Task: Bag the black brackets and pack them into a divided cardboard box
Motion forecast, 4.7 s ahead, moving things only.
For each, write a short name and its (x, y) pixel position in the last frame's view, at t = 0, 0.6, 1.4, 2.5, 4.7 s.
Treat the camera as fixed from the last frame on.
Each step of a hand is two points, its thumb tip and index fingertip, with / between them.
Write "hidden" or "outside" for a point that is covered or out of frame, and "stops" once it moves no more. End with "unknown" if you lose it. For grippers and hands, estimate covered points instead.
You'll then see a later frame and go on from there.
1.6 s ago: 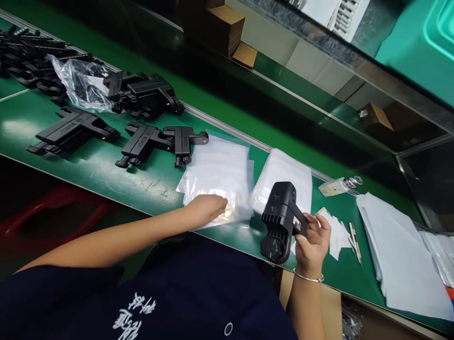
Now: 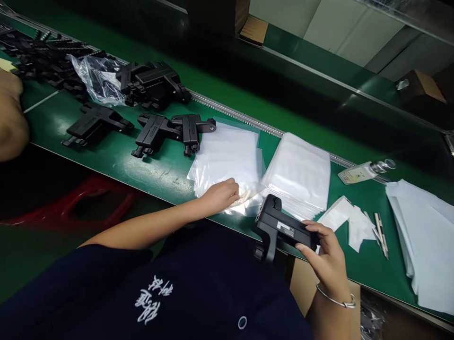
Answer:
black plastic bracket: (278, 227) (270, 220) (256, 227) (228, 226) hidden
clear plastic bag: (228, 187) (228, 190) (227, 202) (263, 234) hidden
left hand: (236, 196)/(235, 200) (240, 199)/(249, 193) (237, 207)/(238, 211) (237, 224)/(253, 209) (242, 184)/(249, 179)
right hand: (297, 242)/(304, 230) (287, 233)/(296, 222) (275, 238)/(281, 226) (254, 225)/(247, 213) unknown

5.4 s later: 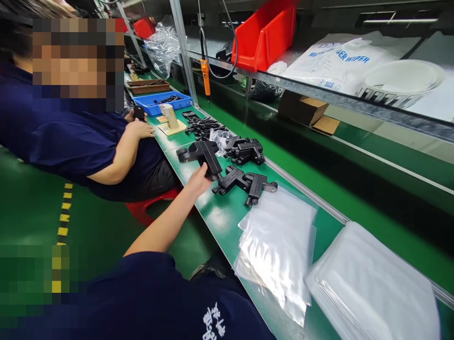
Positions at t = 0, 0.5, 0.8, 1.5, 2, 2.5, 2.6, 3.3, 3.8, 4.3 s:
black plastic bracket: (205, 155) (309, 287) (312, 296) (320, 296) (312, 295) (300, 297) (299, 297) (303, 280) (307, 284) (309, 280)
left hand: (211, 160)/(217, 167) (313, 300)/(317, 273) (317, 284)/(307, 264) (308, 301)/(314, 256) (298, 300)/(311, 260) (284, 302)/(296, 315) (287, 305)/(303, 295) (302, 265)/(297, 247) (305, 272)/(299, 249) (303, 252)/(301, 249)

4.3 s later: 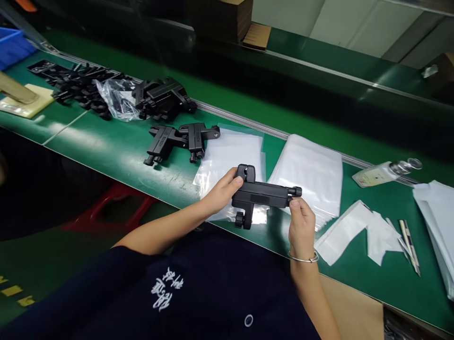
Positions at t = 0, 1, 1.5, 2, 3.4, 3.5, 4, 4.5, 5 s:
black plastic bracket: (257, 195) (256, 189) (244, 174) (271, 203) (253, 198) (243, 191) (255, 188) (251, 191) (251, 191)
white strip of labels: (343, 232) (343, 232) (343, 232) (343, 232) (343, 232) (343, 232) (342, 234) (317, 246) (313, 245)
left hand: (243, 176)/(247, 175) (248, 190)/(247, 171) (226, 154)/(236, 162) (267, 202)/(276, 168) (254, 174)/(261, 183) (251, 171)/(250, 174) (293, 192)/(290, 187) (341, 230)/(342, 223) (346, 230)/(325, 226)
right hand: (291, 200)/(284, 203) (291, 192)/(285, 192) (252, 221)/(249, 205) (285, 197)/(273, 194) (270, 216)/(278, 192) (328, 212)/(326, 197) (374, 216)/(374, 208) (352, 239)/(356, 230) (345, 231)/(345, 232)

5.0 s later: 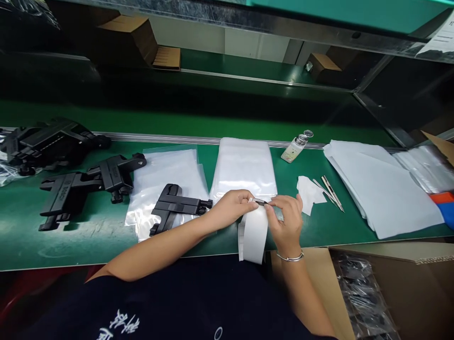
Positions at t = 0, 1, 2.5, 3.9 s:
black plastic bracket: (175, 206) (175, 206) (164, 221) (176, 218)
white strip of labels: (253, 230) (286, 207) (287, 198) (287, 198)
small black-and-white label: (261, 202) (325, 185) (192, 220) (194, 219)
left hand: (262, 205)/(253, 208) (277, 252)/(288, 261) (178, 217)/(186, 200) (167, 230)/(182, 218)
right hand: (268, 205)/(268, 206) (307, 216)/(319, 192) (195, 213)/(200, 221) (207, 222)/(203, 206)

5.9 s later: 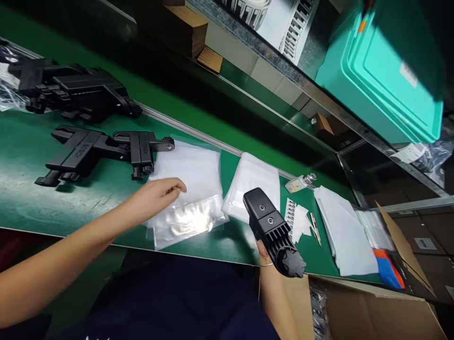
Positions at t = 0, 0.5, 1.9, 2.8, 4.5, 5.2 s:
black plastic bracket: (247, 228) (252, 243) (215, 241) outside hidden hidden
clear plastic bag: (188, 203) (187, 206) (228, 234) outside hidden hidden
small black-and-white label: (257, 220) (262, 232) (214, 246) hidden hidden hidden
divided cardboard box: (333, 310) (333, 310) (333, 310) (333, 310) (333, 310) outside
left hand: (183, 195)/(185, 199) (195, 222)/(191, 226) (233, 223)/(233, 201) (279, 305)/(305, 314) (271, 309)/(304, 317) (284, 307)/(304, 309)

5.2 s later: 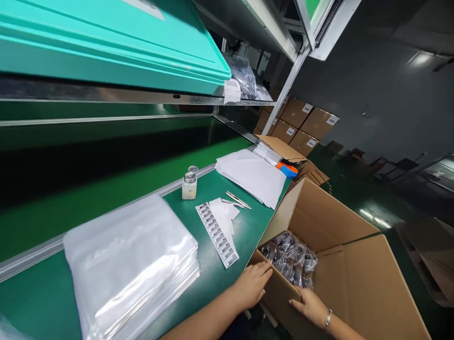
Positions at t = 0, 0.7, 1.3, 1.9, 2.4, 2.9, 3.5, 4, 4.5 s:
divided cardboard box: (309, 264) (311, 246) (309, 247) (308, 245) (304, 241) (304, 243) (300, 244) (301, 247) (307, 250)
left hand: (264, 294)/(274, 271) (254, 259)/(254, 248) (251, 259)/(255, 246) (251, 260)/(250, 249) (250, 261)/(245, 251) (249, 261)/(241, 252) (248, 263)/(236, 260) (250, 265)/(242, 262) (250, 267)/(246, 254)
right hand: (292, 304)/(286, 299) (288, 310)/(278, 294) (288, 309)/(279, 292) (287, 307)/(279, 289) (303, 329)/(299, 301) (299, 321)/(297, 301) (298, 317)/(295, 307) (299, 318)/(296, 311) (301, 314)/(299, 314)

